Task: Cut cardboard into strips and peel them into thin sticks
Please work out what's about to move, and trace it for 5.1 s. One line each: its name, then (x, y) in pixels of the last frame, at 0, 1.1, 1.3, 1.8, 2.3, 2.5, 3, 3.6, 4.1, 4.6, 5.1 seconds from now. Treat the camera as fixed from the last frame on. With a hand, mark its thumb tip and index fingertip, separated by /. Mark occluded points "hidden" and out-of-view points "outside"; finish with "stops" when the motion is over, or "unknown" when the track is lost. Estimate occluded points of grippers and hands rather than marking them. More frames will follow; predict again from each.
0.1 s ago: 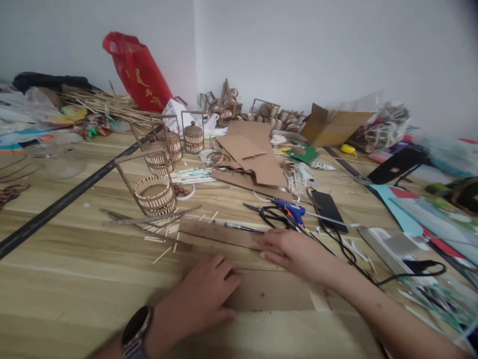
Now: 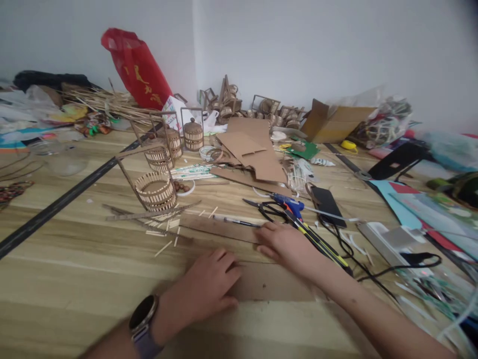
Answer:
long flat cardboard strip: (233, 231) (241, 215) (238, 230) (247, 262) (245, 257) (247, 257) (247, 259) (245, 256) stops
left hand: (235, 307)/(238, 279) (162, 234)/(165, 231) (166, 224)/(164, 228) (222, 289)/(226, 257) (212, 278)/(223, 255) (213, 272)/(222, 253) (205, 265)/(214, 252) (206, 267)/(210, 250) (214, 269)/(226, 254) stops
right hand: (259, 247)/(259, 242) (285, 244)/(278, 244) (283, 249)/(275, 247) (277, 279)/(264, 252) (274, 269)/(265, 249) (282, 266)/(273, 250) (298, 267)/(281, 255) (299, 265)/(279, 249) stops

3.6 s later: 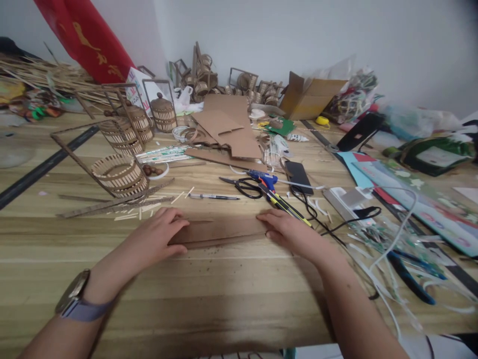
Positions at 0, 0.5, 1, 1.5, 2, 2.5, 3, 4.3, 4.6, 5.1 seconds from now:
left hand: (183, 244)/(187, 228) (192, 245)/(204, 230) (193, 243)/(203, 229) (193, 243)/(203, 229) (197, 241)/(205, 228) (196, 241)/(205, 227) (193, 243)/(200, 226) (189, 238)/(198, 235) (181, 240)/(189, 236) (162, 244)/(174, 233)

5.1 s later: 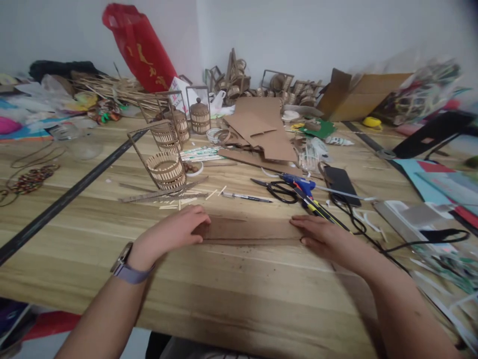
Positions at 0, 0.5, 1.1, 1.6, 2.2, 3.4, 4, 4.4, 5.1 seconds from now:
long flat cardboard strip: (248, 228) (249, 228) (248, 229) (248, 228) (249, 228) (249, 227) (249, 227) (253, 227) (266, 226)
left hand: (197, 236)/(208, 227) (199, 234)/(208, 227) (199, 238)/(208, 226) (199, 232)/(210, 225) (200, 234)/(211, 226) (198, 235)/(216, 229) (198, 235)/(216, 229) (207, 230)/(237, 228) (249, 229)/(264, 228)

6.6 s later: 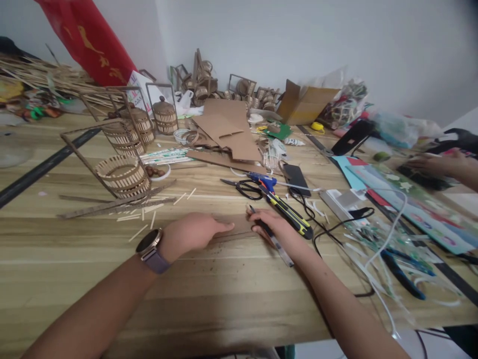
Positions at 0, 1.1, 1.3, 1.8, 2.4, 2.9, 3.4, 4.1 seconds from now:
pen: (270, 236) (273, 240) (272, 240) (269, 240) (268, 240) (270, 241) (277, 240) (281, 240)
right hand: (251, 226)/(249, 224) (253, 229)/(249, 226) (254, 228)/(248, 224) (256, 227)/(250, 227) (257, 227)/(250, 228) (256, 226)/(250, 224) (259, 227)/(255, 228) (268, 226)/(259, 229)

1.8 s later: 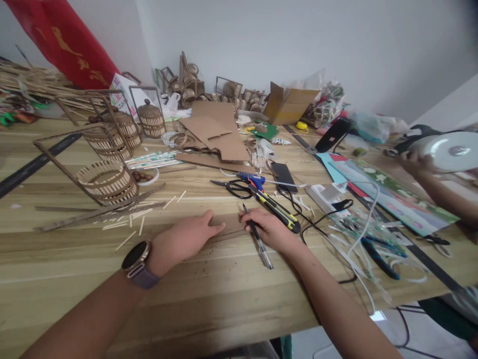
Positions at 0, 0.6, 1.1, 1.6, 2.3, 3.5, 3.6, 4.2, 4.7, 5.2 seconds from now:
pen: (258, 237) (258, 237) (259, 238) (266, 236) (270, 236) (270, 239) stops
right hand: (247, 225)/(241, 226) (248, 225)/(241, 227) (247, 224)/(241, 223) (249, 225)/(246, 226) (258, 224)/(250, 227) (260, 224)/(258, 233) stops

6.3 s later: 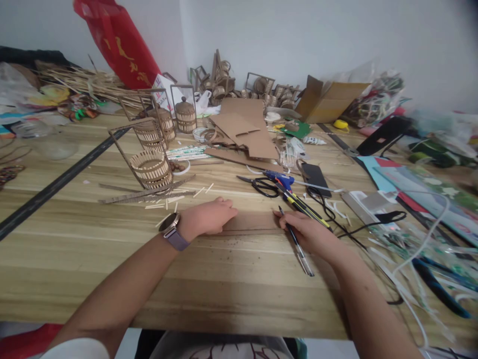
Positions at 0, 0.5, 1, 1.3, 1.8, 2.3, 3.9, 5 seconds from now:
long flat cardboard strip: (246, 220) (247, 221) (247, 220) (250, 221) (252, 221) (251, 219) (264, 221) (265, 222)
pen: (296, 242) (296, 242) (295, 242) (295, 242) (296, 243) (284, 223) (295, 236) (315, 232)
left hand: (221, 226)/(229, 223) (220, 224)/(229, 223) (221, 223)/(229, 223) (219, 221)/(247, 222) (222, 223)/(246, 222) (224, 222)/(255, 224) (228, 224)/(259, 222) (219, 221)/(261, 222)
right hand: (287, 228)/(282, 233) (287, 227)/(281, 232) (287, 226)/(282, 232) (287, 226)/(281, 232) (287, 227)/(280, 229) (258, 227)/(252, 229) (280, 226)/(273, 229) (285, 223)/(274, 218)

